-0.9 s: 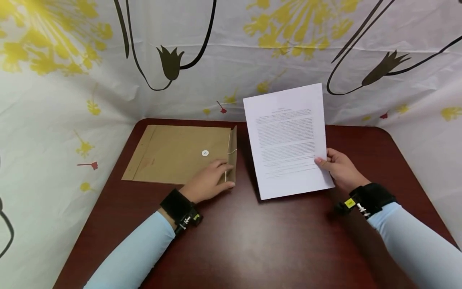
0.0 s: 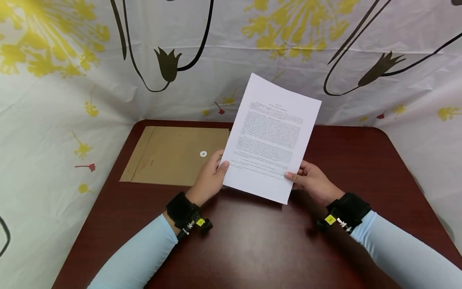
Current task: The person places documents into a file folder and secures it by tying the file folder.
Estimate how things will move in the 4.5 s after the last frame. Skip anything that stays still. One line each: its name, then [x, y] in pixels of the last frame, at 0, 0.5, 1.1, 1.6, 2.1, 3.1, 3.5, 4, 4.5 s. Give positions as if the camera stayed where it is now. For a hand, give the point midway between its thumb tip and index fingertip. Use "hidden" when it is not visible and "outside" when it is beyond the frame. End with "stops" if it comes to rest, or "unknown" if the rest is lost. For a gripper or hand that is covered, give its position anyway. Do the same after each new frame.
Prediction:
white printed documents: [270, 140] [268, 151] [270, 176] [277, 153] [267, 153] [272, 154] [272, 156] stops
left hand: [231, 156] [226, 156] [232, 165] [228, 164] [227, 164] [227, 182] [224, 184] stops
right hand: [288, 169] [322, 144] [311, 165] [319, 158] [309, 163] stops

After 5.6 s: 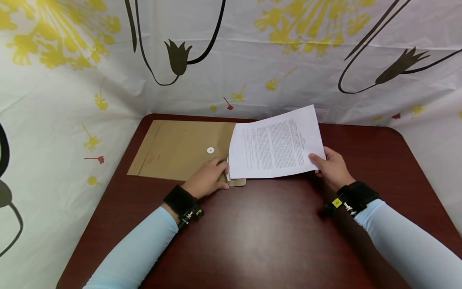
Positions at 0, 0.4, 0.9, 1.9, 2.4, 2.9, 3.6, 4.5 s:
white printed documents: [274, 147] [271, 145] [264, 147] [244, 151] [239, 152] [239, 152] [237, 152] [233, 152]
right hand: [314, 151] [309, 151] [304, 155] [291, 164] [284, 165] [266, 163] [248, 165] [234, 167]

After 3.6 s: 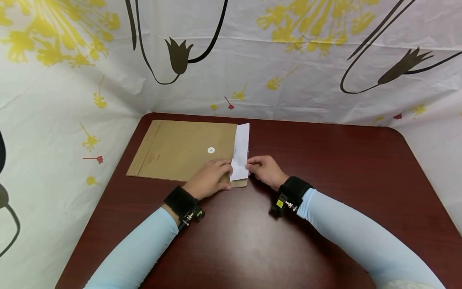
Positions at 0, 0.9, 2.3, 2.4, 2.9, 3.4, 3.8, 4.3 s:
brown string-tie file folder: [188, 150] [188, 150] [189, 150] [189, 151] [193, 152] [202, 156] [209, 159] [217, 165]
left hand: [234, 182] [234, 183] [234, 172] [228, 169] [218, 169] [233, 168] [241, 167] [242, 172]
right hand: [249, 165] [235, 168] [244, 167] [247, 169] [259, 175] [247, 182] [245, 186] [256, 180]

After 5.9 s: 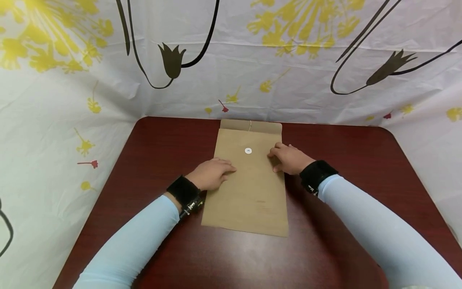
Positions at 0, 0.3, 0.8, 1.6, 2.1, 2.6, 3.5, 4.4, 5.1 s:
left hand: [233, 173] [233, 172] [233, 166] [233, 161] [231, 163] [232, 163] [233, 157] stops
right hand: [274, 164] [276, 162] [276, 162] [273, 150] [272, 151] [271, 153] [267, 151] [254, 140] [255, 140]

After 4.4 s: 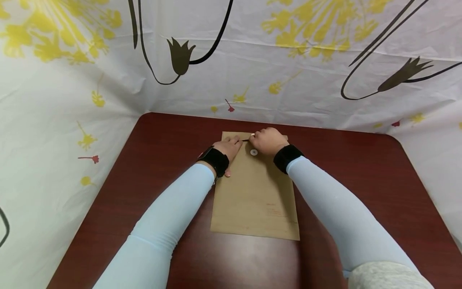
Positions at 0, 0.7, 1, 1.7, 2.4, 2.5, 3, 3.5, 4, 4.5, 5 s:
right hand: [260, 141] [260, 142] [262, 141] [255, 140] [262, 137] [263, 135] [267, 132] [267, 132] [265, 131] [261, 137] [258, 142]

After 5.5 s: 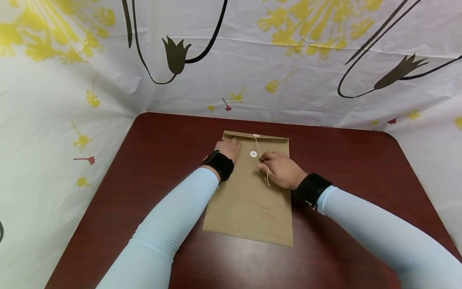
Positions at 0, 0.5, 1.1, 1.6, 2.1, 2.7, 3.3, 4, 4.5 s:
left hand: [239, 151] [240, 149] [237, 158] [235, 159] [237, 158] [250, 157] [251, 155] [249, 156] [245, 154]
right hand: [263, 169] [264, 170] [265, 166] [276, 160] [264, 162] [264, 164] [265, 165] [263, 166] [256, 167]

